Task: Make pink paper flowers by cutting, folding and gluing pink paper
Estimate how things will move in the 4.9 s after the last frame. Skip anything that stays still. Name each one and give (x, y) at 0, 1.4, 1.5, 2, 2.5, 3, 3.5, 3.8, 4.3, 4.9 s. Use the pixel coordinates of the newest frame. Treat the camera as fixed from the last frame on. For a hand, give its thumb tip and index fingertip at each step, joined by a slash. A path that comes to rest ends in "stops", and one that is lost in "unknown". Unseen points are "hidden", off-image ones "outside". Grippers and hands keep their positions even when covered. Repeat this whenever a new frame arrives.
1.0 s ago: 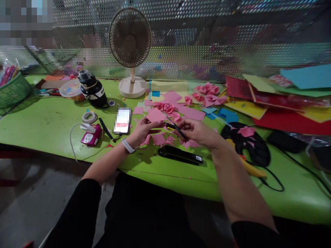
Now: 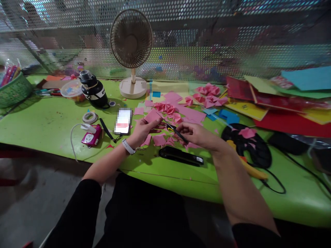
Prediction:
black-handled scissors: (174, 130) (174, 129) (175, 128) (174, 129) (174, 129) (173, 129) (172, 130) (175, 127) (199, 120) (198, 126)
small pink paper piece: (153, 117) (154, 117) (154, 117) (154, 118) (155, 119) (157, 122) (157, 123) (155, 122) (155, 123) (162, 127)
left hand: (162, 120)/(162, 121) (162, 120)/(162, 123) (162, 120)/(162, 123) (163, 121)/(163, 124) (164, 123)/(164, 125) (156, 117)/(159, 111) (158, 121)/(160, 110) (156, 121)/(157, 109) (157, 121)/(159, 113) (161, 123)/(162, 117)
right hand: (173, 138)/(176, 134) (174, 135)/(177, 135) (174, 136)/(177, 135) (172, 137)/(176, 135) (172, 135)/(176, 135) (170, 135)/(176, 135) (170, 135)/(174, 136) (176, 133)/(176, 134) (194, 123)/(204, 126) (163, 129)/(165, 131)

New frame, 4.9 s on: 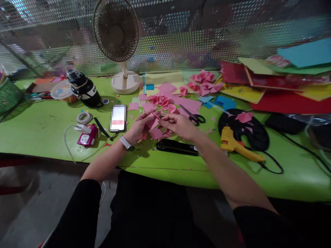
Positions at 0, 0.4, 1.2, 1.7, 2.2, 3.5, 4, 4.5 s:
small pink paper piece: (156, 121) (158, 118) (158, 118) (160, 118) (164, 119) (155, 119) (159, 120) (160, 119)
left hand: (154, 117)/(155, 111) (153, 119)/(156, 110) (158, 125)/(159, 119) (158, 122)/(161, 120) (163, 125)/(164, 122) (157, 119)/(157, 120) (157, 118)/(158, 121) (159, 120)/(160, 117)
right hand: (157, 122)/(159, 124) (160, 120)/(163, 124) (161, 122)/(164, 126) (161, 124)/(160, 117) (166, 120)/(167, 122) (175, 131)/(177, 131) (171, 123)/(171, 123) (161, 121)/(162, 121)

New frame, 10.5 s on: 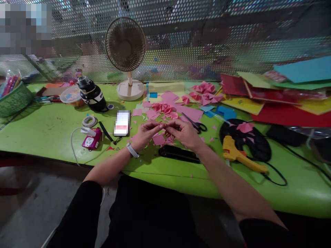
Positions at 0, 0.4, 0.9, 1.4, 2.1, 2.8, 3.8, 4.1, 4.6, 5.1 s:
small pink paper piece: (164, 126) (164, 125) (157, 119) (165, 127) (168, 124) (166, 125) (165, 125) (166, 125) stops
left hand: (164, 127)/(163, 126) (163, 127)/(163, 126) (158, 120)/(158, 121) (164, 127)/(163, 129) (166, 127)/(167, 125) (167, 128)/(167, 128) (163, 124)/(163, 125) (164, 127)/(166, 126) (166, 130)/(166, 127) (166, 130)/(166, 129)
right hand: (164, 129)/(164, 129) (164, 129)/(163, 129) (171, 124)/(170, 121) (169, 129)/(164, 130) (169, 123)/(167, 123) (167, 123)/(166, 123) (169, 128)/(166, 128) (169, 127)/(165, 129) (169, 129)/(164, 131) (168, 131)/(163, 134)

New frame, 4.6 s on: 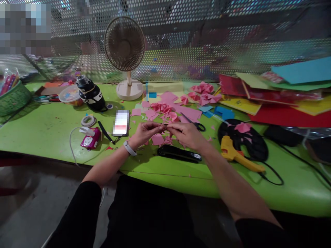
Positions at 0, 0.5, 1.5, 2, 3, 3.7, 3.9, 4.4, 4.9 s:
small pink paper piece: (165, 127) (166, 127) (163, 127) (163, 127) (162, 126) (165, 126) (157, 118) stops
left hand: (164, 130)/(165, 127) (164, 130)/(165, 128) (163, 128)/(161, 128) (163, 128)/(162, 126) (163, 128)/(161, 126) (163, 128)/(162, 126) (157, 121)/(156, 119) stops
right hand: (167, 129)/(162, 131) (166, 131)/(162, 134) (162, 132)/(160, 134) (163, 130)/(162, 132) (163, 130)/(162, 132) (163, 129)/(166, 132) (167, 127)/(168, 128) (212, 110)/(216, 108) (207, 115)/(207, 115)

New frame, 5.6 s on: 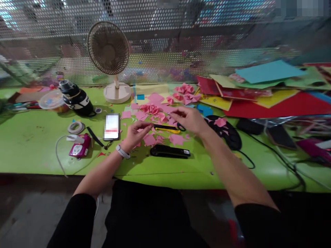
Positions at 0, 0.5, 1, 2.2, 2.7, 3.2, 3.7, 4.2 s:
small pink paper piece: (153, 125) (153, 126) (155, 127) hidden hidden hidden (155, 126) (143, 117)
left hand: (153, 128)/(153, 125) (154, 131)/(156, 128) (155, 131)/(155, 128) (141, 129)/(141, 128) (140, 126)/(141, 129) (145, 127)/(147, 122) (153, 130)/(153, 129) (143, 117)/(141, 118)
right hand: (170, 114)/(169, 115) (157, 129)/(152, 126) (159, 128)/(156, 127) (152, 131)/(151, 133) (168, 115)/(169, 117) (165, 117)/(166, 120) (157, 126)/(161, 129) (189, 121)/(188, 120)

